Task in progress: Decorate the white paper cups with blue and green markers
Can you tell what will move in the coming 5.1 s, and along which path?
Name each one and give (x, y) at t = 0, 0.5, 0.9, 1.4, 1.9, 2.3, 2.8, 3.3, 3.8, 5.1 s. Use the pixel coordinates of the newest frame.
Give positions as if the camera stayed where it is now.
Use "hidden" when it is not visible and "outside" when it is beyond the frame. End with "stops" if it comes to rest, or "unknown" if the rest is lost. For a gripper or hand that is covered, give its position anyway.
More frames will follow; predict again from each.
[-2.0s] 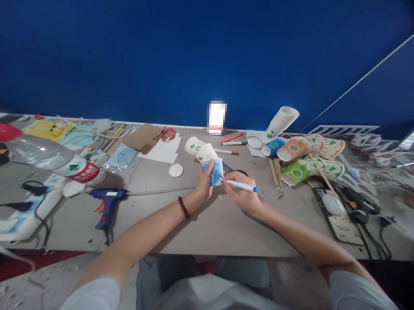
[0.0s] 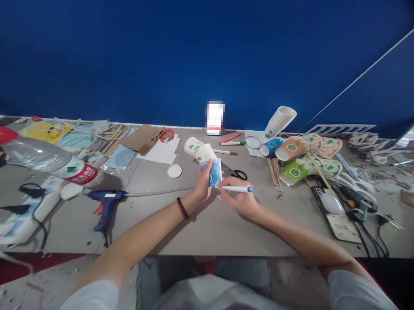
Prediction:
white marker with blue end: (235, 188) (238, 182) stops

